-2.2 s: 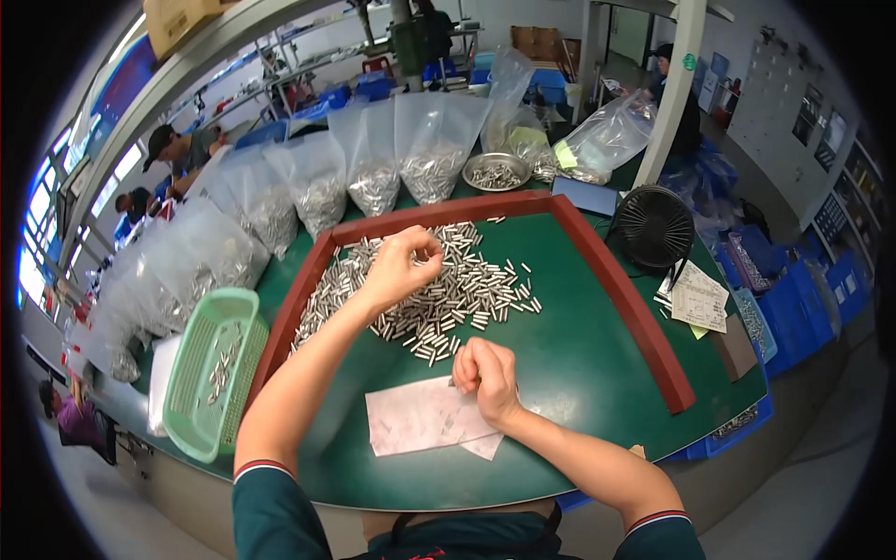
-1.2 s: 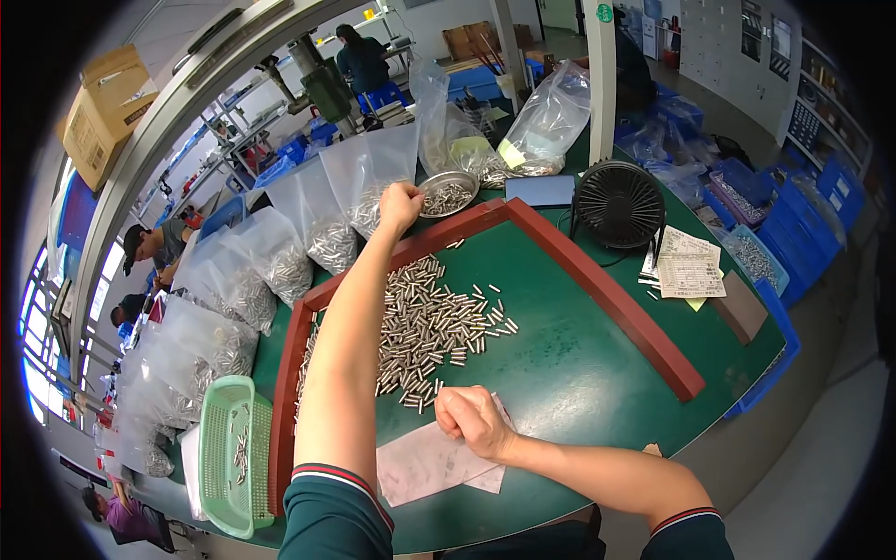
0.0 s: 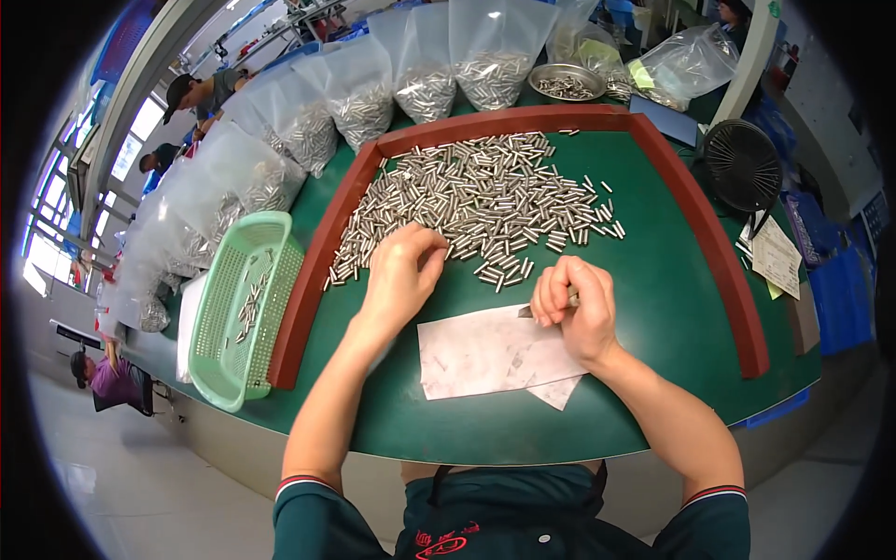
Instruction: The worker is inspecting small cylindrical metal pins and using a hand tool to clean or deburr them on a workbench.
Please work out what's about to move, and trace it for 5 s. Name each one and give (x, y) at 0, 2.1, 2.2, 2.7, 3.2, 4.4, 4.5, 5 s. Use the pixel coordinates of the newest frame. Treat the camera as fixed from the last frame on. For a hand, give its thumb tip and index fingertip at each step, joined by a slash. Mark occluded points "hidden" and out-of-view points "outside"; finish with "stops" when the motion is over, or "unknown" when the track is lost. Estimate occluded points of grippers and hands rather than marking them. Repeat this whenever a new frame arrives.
metal deburring blade tool: (539, 308) hidden (533, 308) (531, 308) (532, 310) (513, 314) stops
small cylindrical metal pin: hidden (447, 289) (442, 315) (448, 299) (454, 282) (497, 321) stops
left hand: (437, 251)/(436, 248) (437, 285)/(457, 265) (427, 313)/(449, 283) (388, 363)/(410, 328) (449, 280)/(465, 275) (484, 328)/(485, 320) stops

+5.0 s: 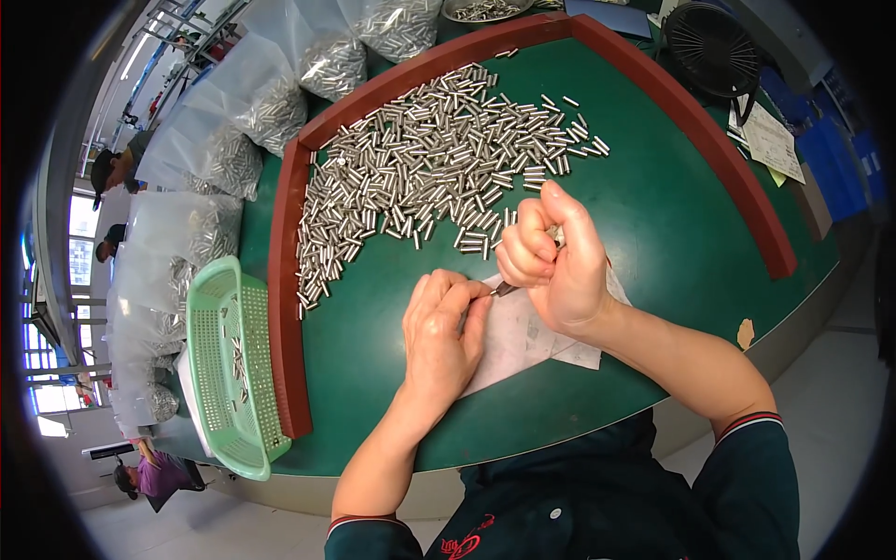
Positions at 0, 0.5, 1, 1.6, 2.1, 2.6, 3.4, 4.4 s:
small cylindrical metal pin: (491, 293) (490, 294) (489, 294) (487, 290) (423, 271) hidden hidden hidden
small cylindrical metal pin: hidden hidden hidden hidden hidden hidden (409, 257) (488, 301)
left hand: (479, 301)/(479, 296) (478, 301)/(477, 296) (479, 302)/(478, 297) (473, 296)/(470, 290) (410, 264)/(432, 255) (402, 251)/(408, 234) (395, 252)/(408, 252) (480, 311)/(471, 305)
right hand: (544, 181)/(552, 253) (538, 190)/(549, 254) (535, 194)/(547, 256) (524, 219)/(538, 266) (537, 202)/(550, 256) unknown

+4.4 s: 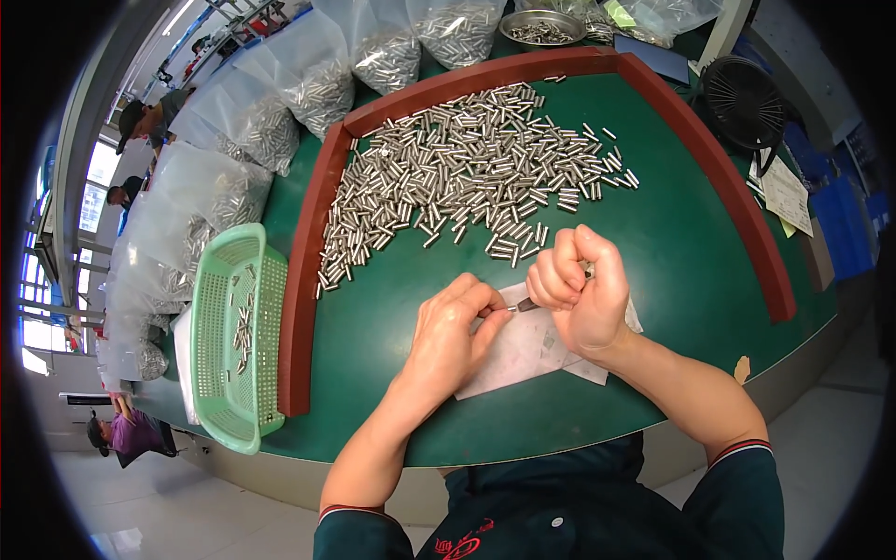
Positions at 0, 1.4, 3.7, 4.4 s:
small cylindrical metal pin: (510, 308) (460, 278) hidden (430, 248)
left hand: (500, 317)/(493, 309) (454, 275)/(468, 268) (378, 231)/(400, 265) (424, 252)/(427, 256)

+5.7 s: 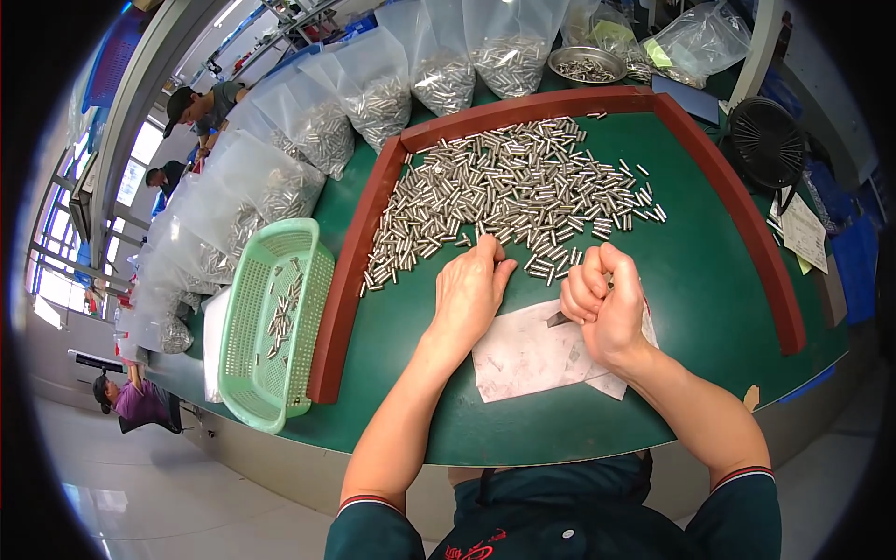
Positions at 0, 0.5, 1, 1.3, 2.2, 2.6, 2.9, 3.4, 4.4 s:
small cylindrical metal pin: hidden hidden (473, 293) (488, 295) (480, 275) (523, 307) (529, 334) (532, 333) (536, 330)
left hand: (505, 264)/(491, 257) (487, 285)/(473, 280) (452, 297)/(457, 279) (472, 300)/(481, 284) (470, 274)/(474, 268) (520, 315)/(518, 312) (526, 340)/(517, 332) stops

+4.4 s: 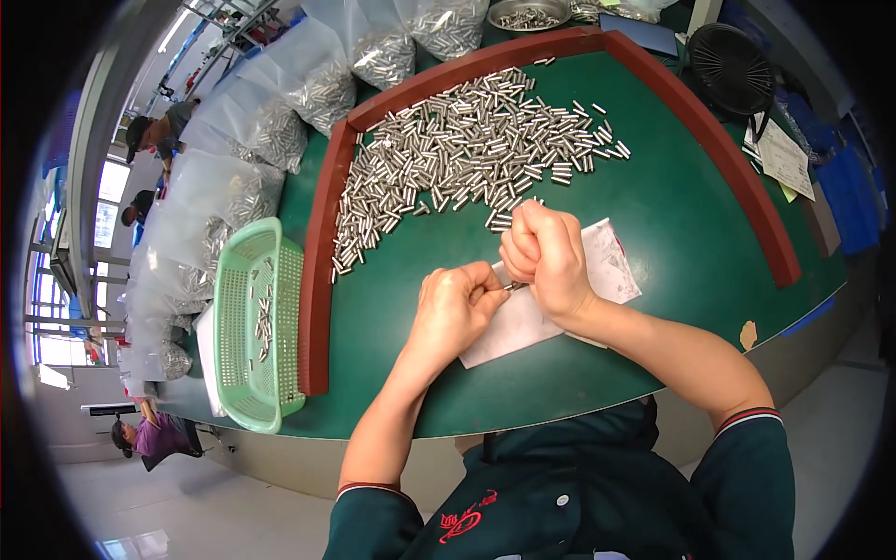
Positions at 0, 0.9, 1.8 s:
metal deburring blade tool: (519, 283) (546, 258) (547, 258)
small cylindrical metal pin: (508, 287) hidden (431, 232)
left hand: (497, 295)/(488, 298) (368, 221)/(392, 240) (416, 237)/(424, 231)
right hand: (521, 212)/(539, 254) (565, 181)/(579, 233) (568, 180)/(580, 227)

